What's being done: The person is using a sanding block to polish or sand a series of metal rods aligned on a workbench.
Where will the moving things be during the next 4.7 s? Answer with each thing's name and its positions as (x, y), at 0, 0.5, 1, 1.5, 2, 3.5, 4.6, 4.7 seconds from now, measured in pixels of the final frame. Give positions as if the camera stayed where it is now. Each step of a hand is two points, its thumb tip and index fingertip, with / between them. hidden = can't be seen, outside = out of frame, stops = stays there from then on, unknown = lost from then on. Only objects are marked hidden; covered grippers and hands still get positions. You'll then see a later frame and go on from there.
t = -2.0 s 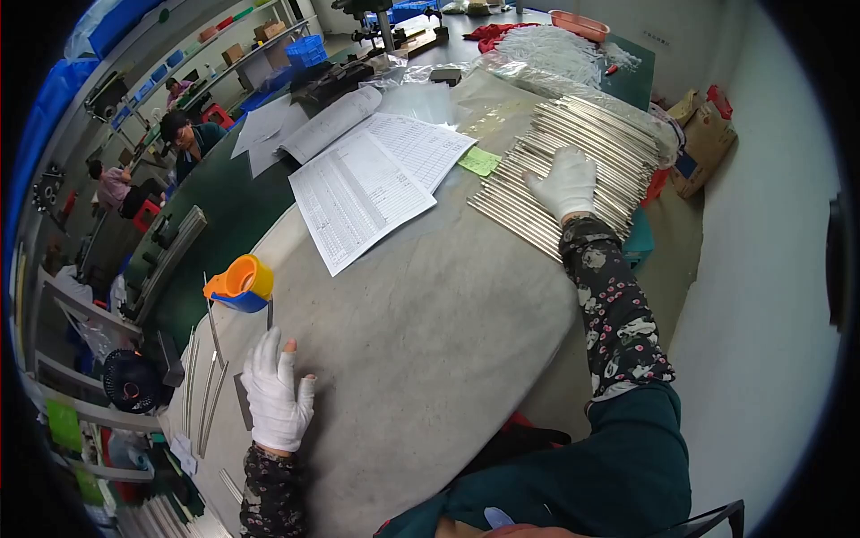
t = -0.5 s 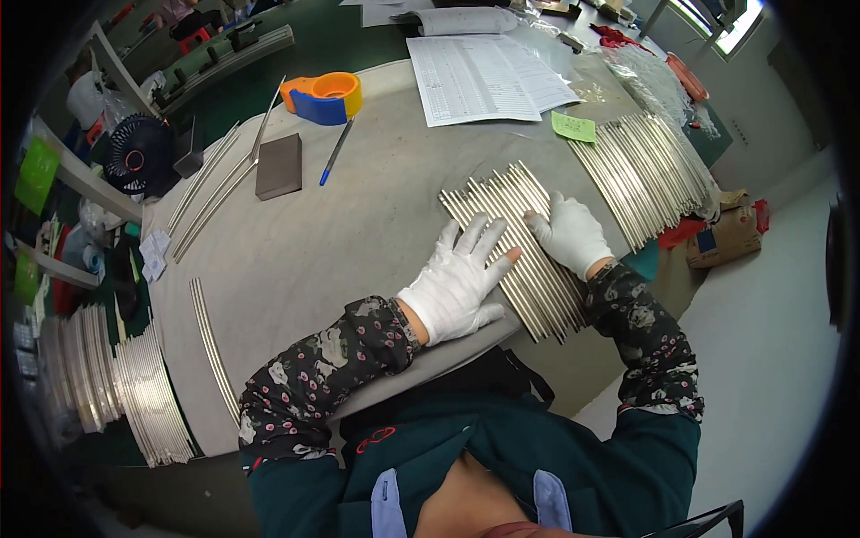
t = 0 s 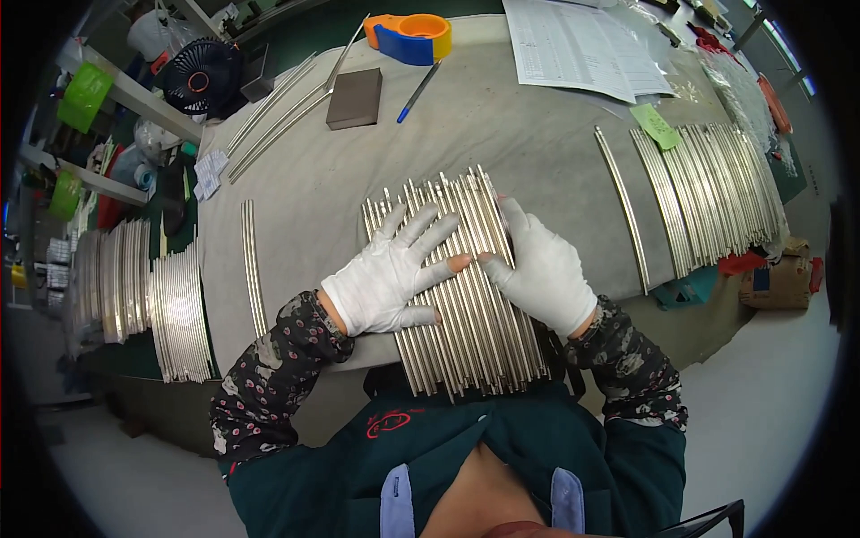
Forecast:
large batch of metal rods: (454, 282) (489, 270) (499, 251) (505, 237) (540, 220) (490, 257) (472, 277) (470, 277)
single metal rod: (626, 207) (626, 207) (626, 207) (626, 207) (626, 207) (626, 207) (612, 195) (611, 195)
left hand: (443, 328)/(472, 257) (525, 317)/(537, 253) (484, 346)/(497, 285) (485, 332)/(493, 273) (501, 323)/(498, 266) (455, 335)/(456, 277) (550, 315)/(569, 259) (552, 315)/(571, 259)
right hand: (484, 258)/(506, 198) (576, 234)/(585, 196) (577, 215)/(596, 182) (585, 202)/(604, 172) (607, 170)/(618, 159) (572, 212)/(588, 182) (600, 264)/(600, 214) (601, 264)/(599, 215)

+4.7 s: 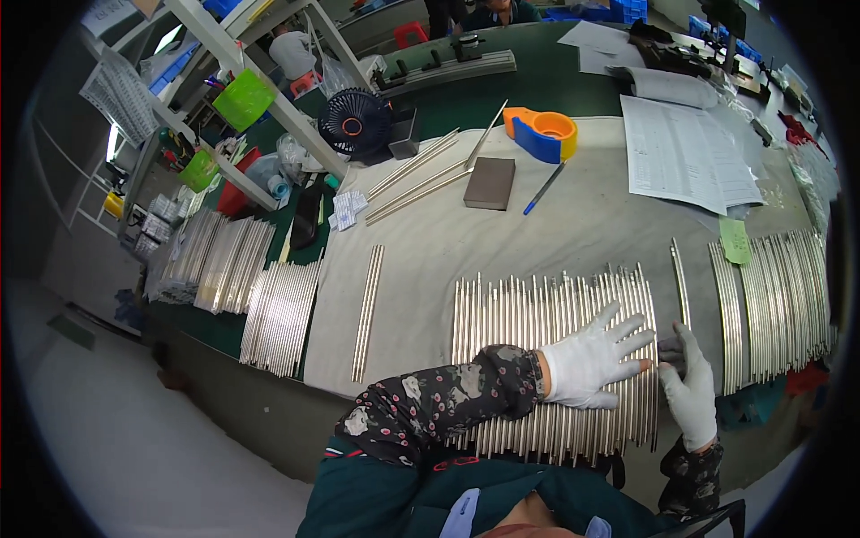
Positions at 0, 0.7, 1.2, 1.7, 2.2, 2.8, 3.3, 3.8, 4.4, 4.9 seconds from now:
large batch of metal rods: (554, 360) (566, 361) (575, 353) (580, 354) (598, 357) (588, 353) (598, 355) (616, 361) (599, 361) (593, 364)
single metal rod: (685, 309) (690, 318) (695, 325) (697, 353) (706, 358) (694, 340) hidden hidden hidden hidden
small bunch of metal rods: (730, 317) (730, 317) (730, 317) (730, 317) (730, 317) (724, 310) (698, 338) (702, 356) hidden hidden
left hand: (611, 408)/(641, 362) (643, 399)/(672, 351) (637, 406)/(670, 356) (642, 403)/(676, 353) (652, 298)/(671, 254) (643, 308)/(664, 273) (656, 306)/(678, 264) (675, 295)/(697, 266) (623, 277)/(641, 243) (579, 387)/(616, 344)
right hand: (665, 371)/(674, 326) (681, 366)/(700, 323) (689, 346)/(702, 317) (696, 381)/(696, 357) (692, 448)/(712, 411) (717, 340)/(737, 325) (695, 378)/(718, 352) (718, 425)/(728, 398) (636, 478)/(633, 473) (586, 495)/(574, 487)

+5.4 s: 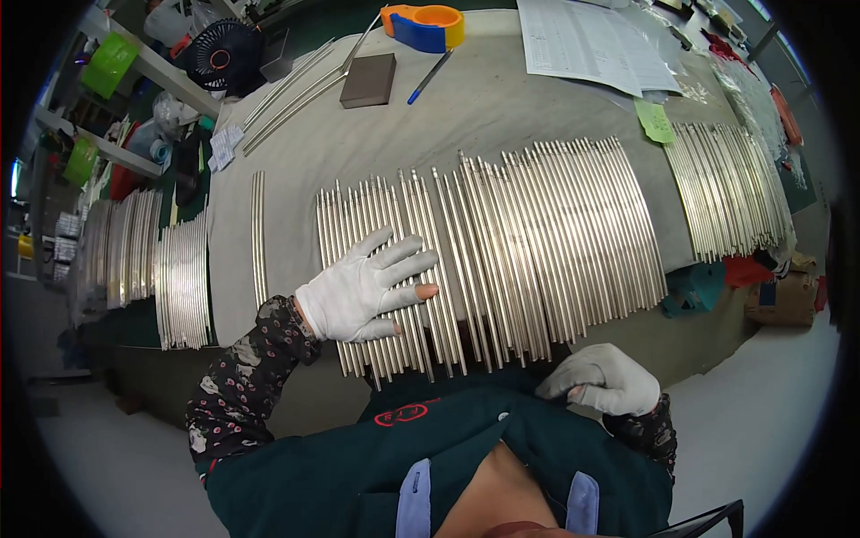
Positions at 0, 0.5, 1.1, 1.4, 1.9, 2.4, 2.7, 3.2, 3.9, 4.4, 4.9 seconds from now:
left hand: (403, 342)/(437, 288) (393, 340)/(436, 288) (473, 392)/(507, 317) (493, 384)/(512, 308) (465, 393)/(485, 324) (440, 393)/(454, 325) (411, 394)/(421, 336) (411, 382)/(425, 325) (390, 358)/(368, 284) (414, 388)/(398, 304) (412, 374)/(401, 305)
right hand: (567, 400)/(548, 387) (490, 347)/(479, 269) (514, 373)/(509, 288) (509, 370)/(515, 285) (512, 391)/(508, 346) (486, 409)/(467, 389) (466, 412)/(440, 385) (449, 406)/(432, 368) (464, 411)/(434, 396) (458, 409)/(431, 392) (446, 406)/(421, 375)

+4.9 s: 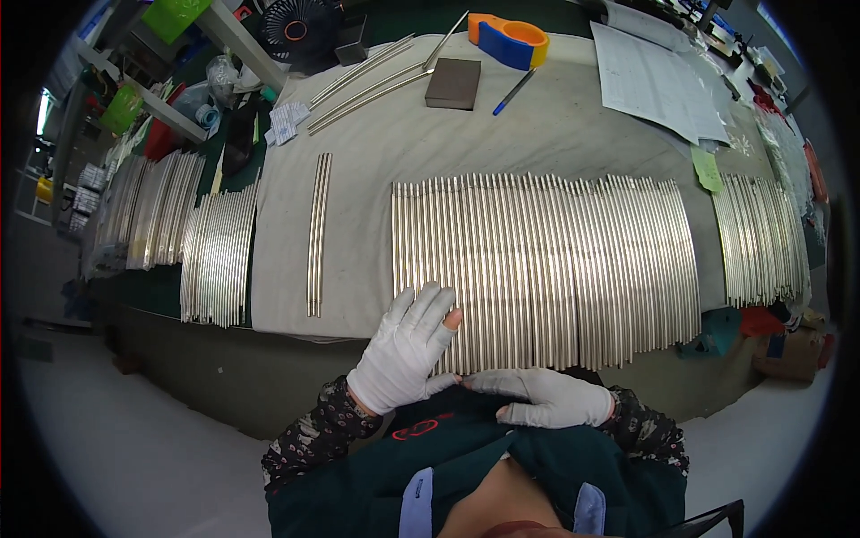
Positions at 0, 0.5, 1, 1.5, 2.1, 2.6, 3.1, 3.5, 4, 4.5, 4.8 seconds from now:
large batch of metal rods: (546, 269) (548, 273) (556, 267) (563, 265) (564, 259) (556, 268) (553, 268) (556, 268) (558, 258) (565, 253) (565, 252)
left hand: (454, 382)/(459, 313) (451, 386)/(466, 313) (454, 386)/(461, 313) (460, 390)/(469, 314) (467, 385)/(481, 306) (478, 376)/(495, 305) (467, 376)/(482, 312) (491, 361)/(531, 288) (563, 329)/(612, 275) (586, 324)/(633, 272) (587, 325)/(633, 271)
right hand: (494, 418)/(468, 385) (525, 412)/(507, 379) (551, 413)/(528, 381) (576, 408)/(554, 373) (600, 409)/(578, 385) (640, 311)/(661, 257) (648, 310)/(667, 256) (649, 311)/(667, 259) (645, 309)/(665, 261) (656, 305)/(676, 257) (655, 305)/(676, 256)

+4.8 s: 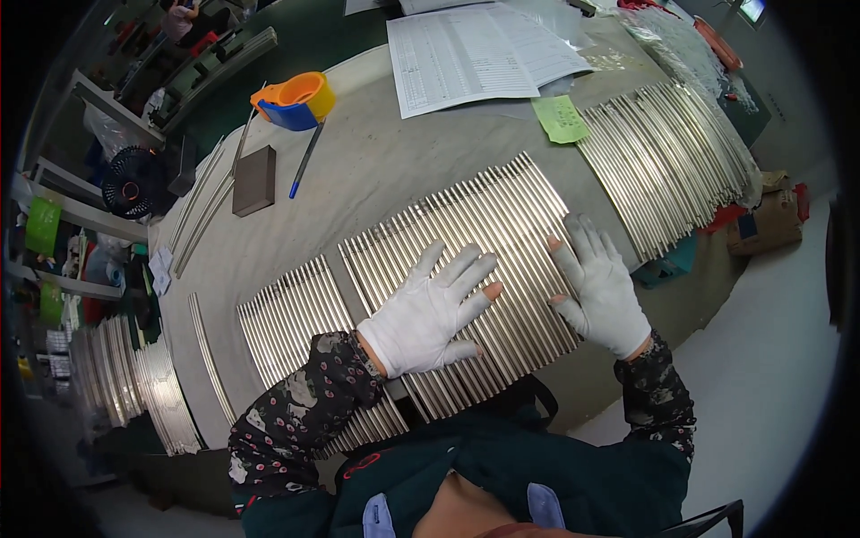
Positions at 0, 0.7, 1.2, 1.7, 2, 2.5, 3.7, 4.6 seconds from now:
large batch of metal rods: (417, 296) (412, 301) (409, 310) (406, 314) (405, 317) (407, 317) (408, 316) (405, 295)
brown sanding block: (254, 180) (254, 180) (254, 180) (254, 180) (254, 180) (254, 180) (254, 180) (335, 204)
left hand: (473, 355)/(501, 283) (498, 389)/(541, 335) (478, 324)/(488, 256) (414, 416)/(441, 347) (454, 403)/(475, 337) (427, 416)/(447, 355) (446, 410)/(462, 350) (464, 400)/(479, 342)
right hand: (552, 300)/(555, 238) (545, 305)/(552, 242) (547, 298)/(554, 237) (553, 293)/(554, 234) (553, 290)/(554, 230) (556, 287)/(554, 228) (306, 250)/(288, 196) (367, 230)/(343, 179)

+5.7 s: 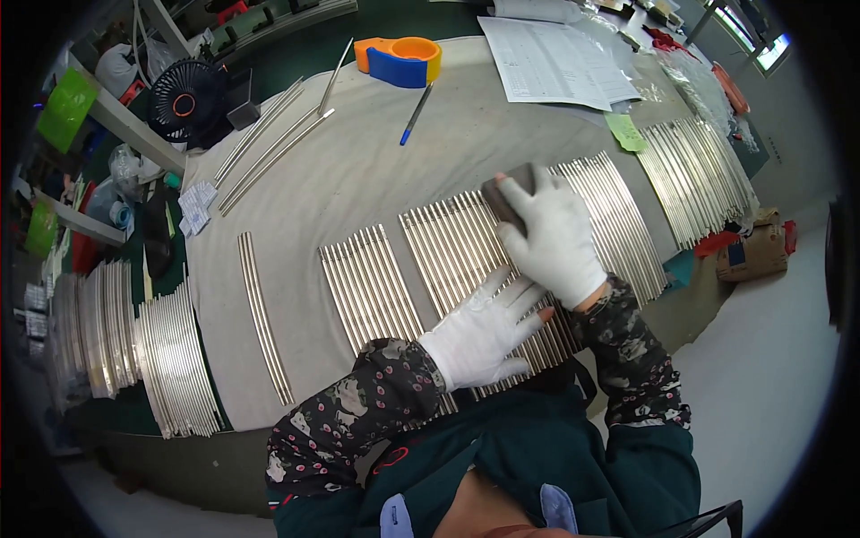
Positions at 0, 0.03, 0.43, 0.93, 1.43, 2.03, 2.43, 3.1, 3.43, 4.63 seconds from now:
brown sanding block: (513, 198) (486, 210) (523, 200) (487, 222) (550, 185) (552, 186) (524, 194) (515, 194) (538, 189) (586, 205)
left hand: (525, 368)/(547, 308) (523, 368)/(544, 309) (524, 366)/(544, 309) (524, 365)/(543, 310) (524, 365)/(549, 308) (503, 337)/(517, 272) (501, 341)/(516, 273) (506, 344)/(516, 277) (504, 340)/(514, 275) (506, 369)/(526, 303)
right hand: (514, 227)/(509, 180) (496, 240)/(486, 192) (522, 222)/(520, 179) (509, 231)/(499, 188) (545, 206)/(550, 165) (566, 213)/(562, 157) (545, 202)/(518, 164) (543, 190)/(514, 167) (564, 195)/(538, 165) (585, 235)/(593, 183)

